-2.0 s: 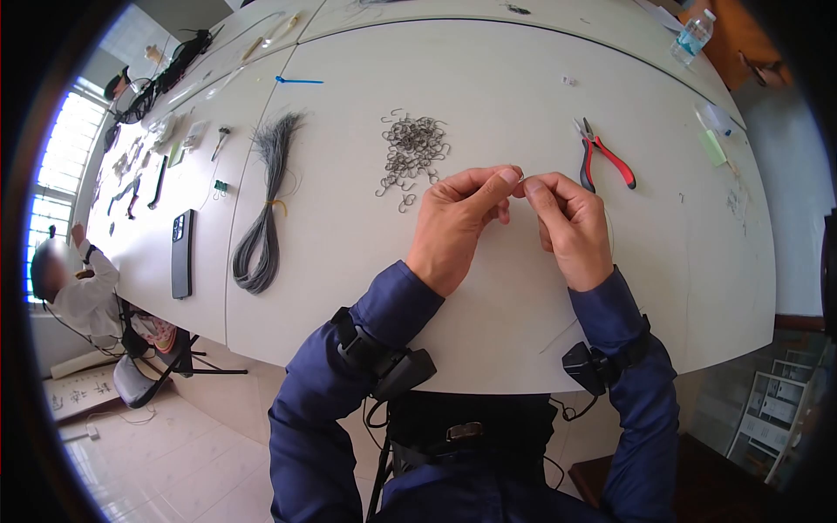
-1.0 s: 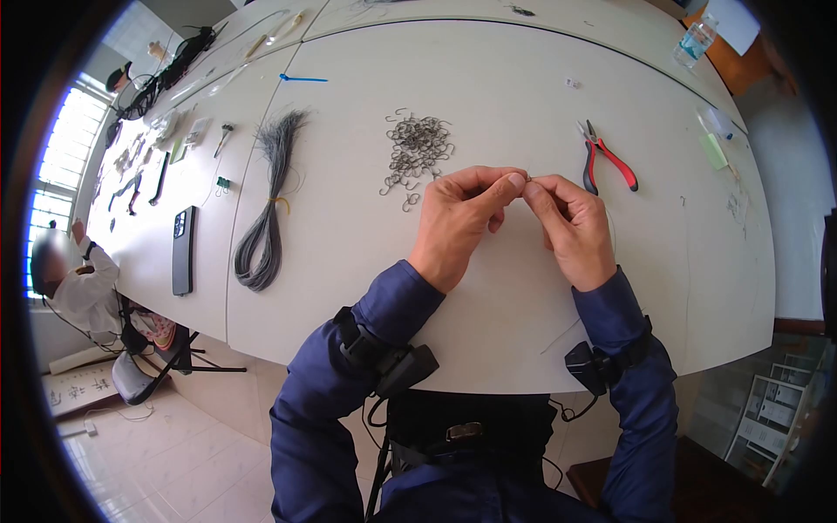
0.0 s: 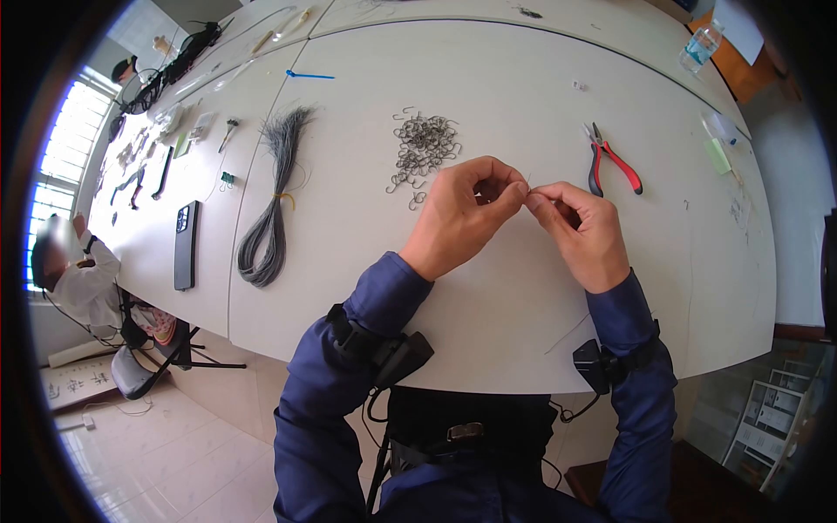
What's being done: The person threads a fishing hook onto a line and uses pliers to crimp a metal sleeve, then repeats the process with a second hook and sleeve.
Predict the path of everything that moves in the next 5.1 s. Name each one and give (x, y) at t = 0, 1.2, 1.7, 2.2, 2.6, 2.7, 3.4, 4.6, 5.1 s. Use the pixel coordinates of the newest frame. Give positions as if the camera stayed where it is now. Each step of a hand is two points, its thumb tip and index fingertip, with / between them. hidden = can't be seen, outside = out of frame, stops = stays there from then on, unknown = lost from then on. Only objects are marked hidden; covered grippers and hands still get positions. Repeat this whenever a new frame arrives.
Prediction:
thin gray fishing line: (534, 187) (557, 296) (565, 298) (565, 297) (605, 258) (614, 249) (616, 247) hidden hidden
left hand: (523, 188)/(517, 190) (523, 211)/(512, 208) (528, 211)/(518, 210) (534, 199)/(524, 210) (528, 208)/(519, 206) (534, 211)/(523, 210) (545, 222)/(539, 232) (556, 227)/(549, 226) (546, 208)/(541, 211)
right hand: (533, 200)/(533, 201) (538, 197)/(534, 197) (536, 197)/(534, 201) (542, 185)/(535, 190) (489, 246)/(491, 227) (421, 305)/(415, 283) (363, 266)/(382, 264) (354, 328)/(352, 310) (454, 273)/(447, 276)

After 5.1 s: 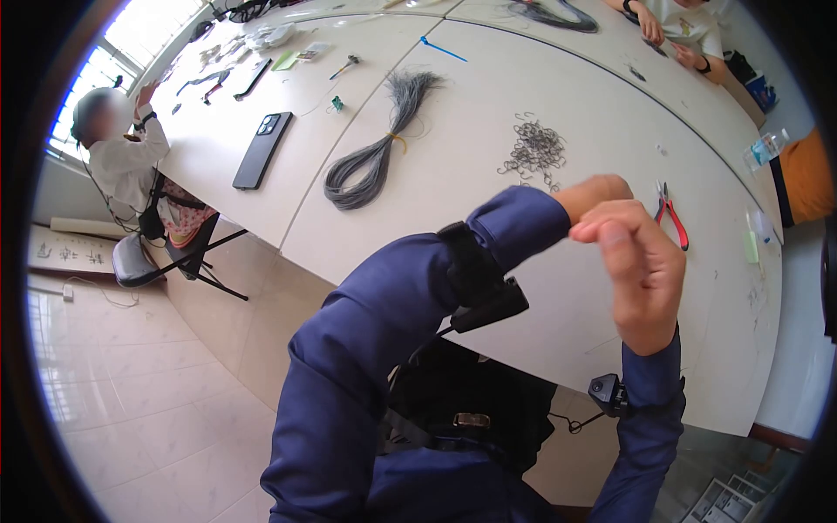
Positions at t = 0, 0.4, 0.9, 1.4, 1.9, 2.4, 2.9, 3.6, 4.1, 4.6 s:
thin gray fishing line: hidden (614, 271) (595, 282) (602, 280) (595, 281) (609, 276) (603, 234) (626, 258) stops
left hand: (620, 228)/(614, 230) (626, 172)/(622, 186) (618, 197)/(611, 206) (607, 193)/(601, 197) (607, 200)/(597, 203) (604, 181)/(595, 193) (606, 165)/(602, 179) (605, 208)/(601, 208) (608, 216)/(599, 215) (598, 213)/(592, 212)
right hand: (601, 222)/(584, 229) (654, 175)/(640, 176) (634, 190)/(618, 193) (619, 197)/(607, 192) (626, 196)/(615, 196) (615, 202)/(608, 201) (607, 218)/(601, 215) (679, 214)/(673, 201) (629, 220)/(628, 200) (623, 207)/(626, 196)

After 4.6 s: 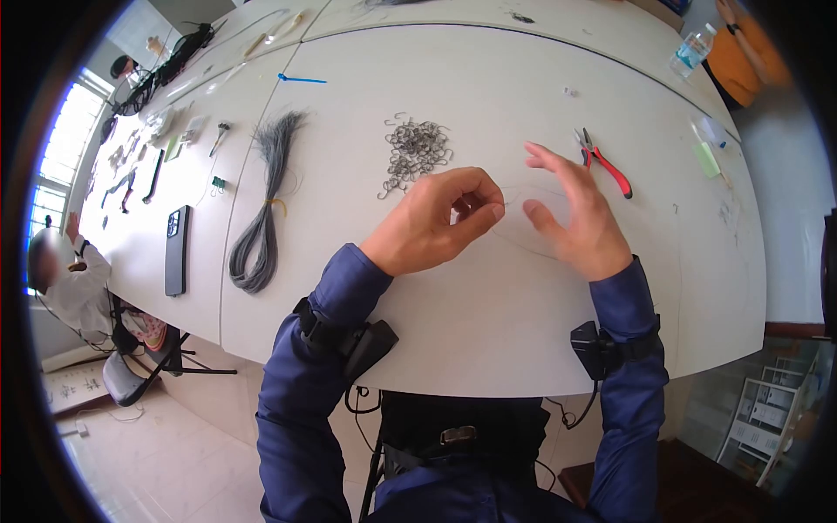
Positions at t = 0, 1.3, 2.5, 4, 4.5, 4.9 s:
thin gray fishing line: (547, 255) (543, 263) (542, 265) (549, 267) (524, 237) (528, 250)
right hand: (532, 190)/(533, 175) (517, 204)/(519, 207) (520, 208)/(523, 209) (506, 205)/(507, 218) (511, 202)/(509, 214) (518, 197)/(515, 212)

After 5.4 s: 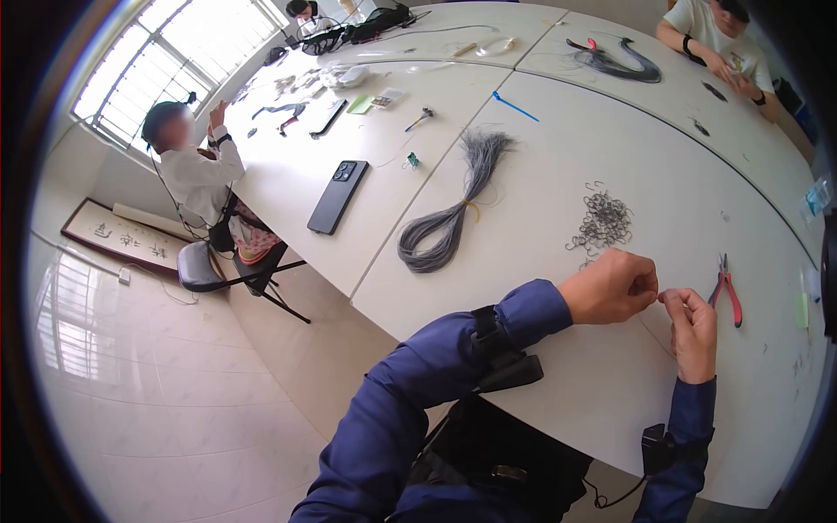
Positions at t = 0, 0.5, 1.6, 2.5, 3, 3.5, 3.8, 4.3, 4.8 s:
thin gray fishing line: (662, 343) (661, 343) (663, 344) (665, 345) (664, 344) (665, 349) (667, 350) (670, 353) (656, 327)
small metal fishing hook: hidden hidden (657, 294) hidden hidden hidden (658, 292) (664, 292) (661, 277)
left hand: (649, 299)/(645, 294) (648, 297)/(645, 290) (652, 295)/(647, 289) (651, 297)/(650, 294) (652, 298)/(651, 293) (654, 298)/(653, 292) (653, 291)/(648, 288) (660, 293)/(653, 292) (656, 277)/(650, 275)

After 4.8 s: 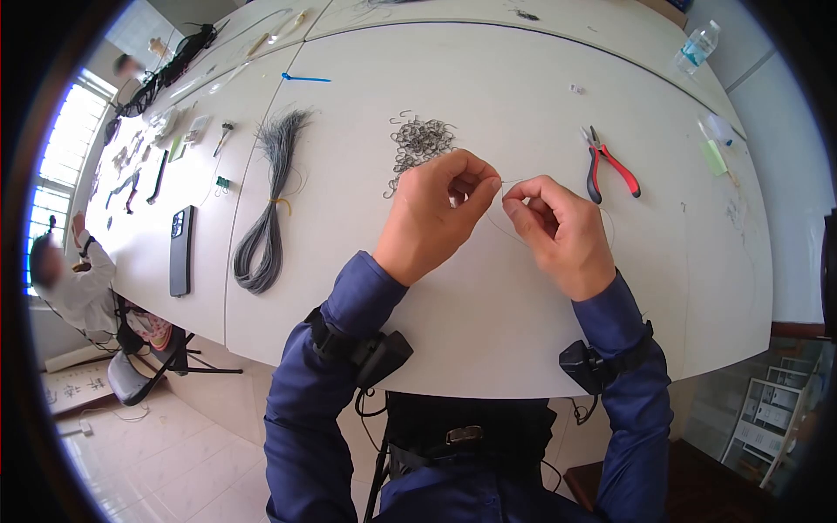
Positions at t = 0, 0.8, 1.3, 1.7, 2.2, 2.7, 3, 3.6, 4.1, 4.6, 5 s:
thin gray fishing line: (521, 239) (550, 265) (519, 240) (552, 269) (522, 237) (548, 267) (554, 268) (553, 265) (555, 265) (554, 264) (532, 247)
small metal fishing hook: (502, 182) (522, 195) (508, 184) (530, 214) (510, 179) (526, 205) (532, 212) (527, 200) (524, 193) (522, 190) (511, 176)
left hand: (494, 184)/(488, 184) (510, 204)/(507, 199) (499, 188)/(494, 185) (514, 216)/(509, 211) (497, 184)/(495, 181) (512, 210)/(510, 205) (518, 217)/(515, 210) (514, 205)/(515, 198) (512, 196)/(512, 191) (503, 191)/(503, 185) (497, 180)/(495, 175)
right hand: (513, 204)/(517, 202) (528, 188)/(523, 199) (517, 206)/(521, 198) (534, 186)/(531, 194) (512, 209)/(516, 208) (534, 193)/(533, 198) (536, 189)/(525, 196) (529, 194)/(518, 200) (536, 193)/(525, 203) (536, 188)/(525, 190) (524, 192)/(524, 192)

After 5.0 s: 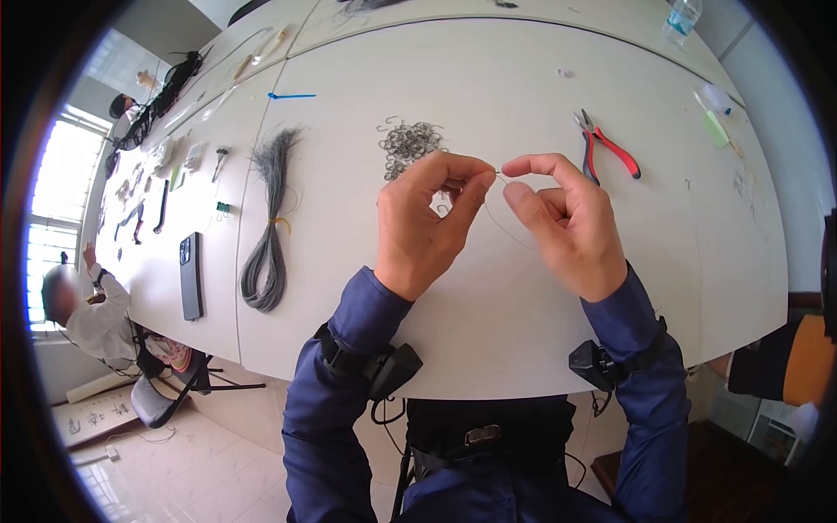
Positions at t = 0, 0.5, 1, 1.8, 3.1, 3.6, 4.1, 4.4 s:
thin gray fishing line: (526, 245) (545, 262) (542, 258) (534, 256) (527, 251) (532, 258) stops
small metal fishing hook: (497, 173) (512, 189) (502, 181) (504, 179) (489, 170) (500, 186) (499, 184) (504, 192)
left hand: (483, 179)/(481, 174) (499, 196)/(499, 189) (491, 186)/(486, 182) (495, 181)/(492, 188) (481, 174)/(475, 177) (493, 188)/(484, 191) (492, 190)/(483, 190) (496, 198)/(489, 196)
right hand: (510, 189)/(513, 188) (519, 186)/(520, 195) (517, 187)/(517, 194) (511, 188)/(517, 192) (515, 189)/(517, 195) (525, 176)/(521, 184) (522, 180)/(518, 183) (518, 187)/(515, 194)

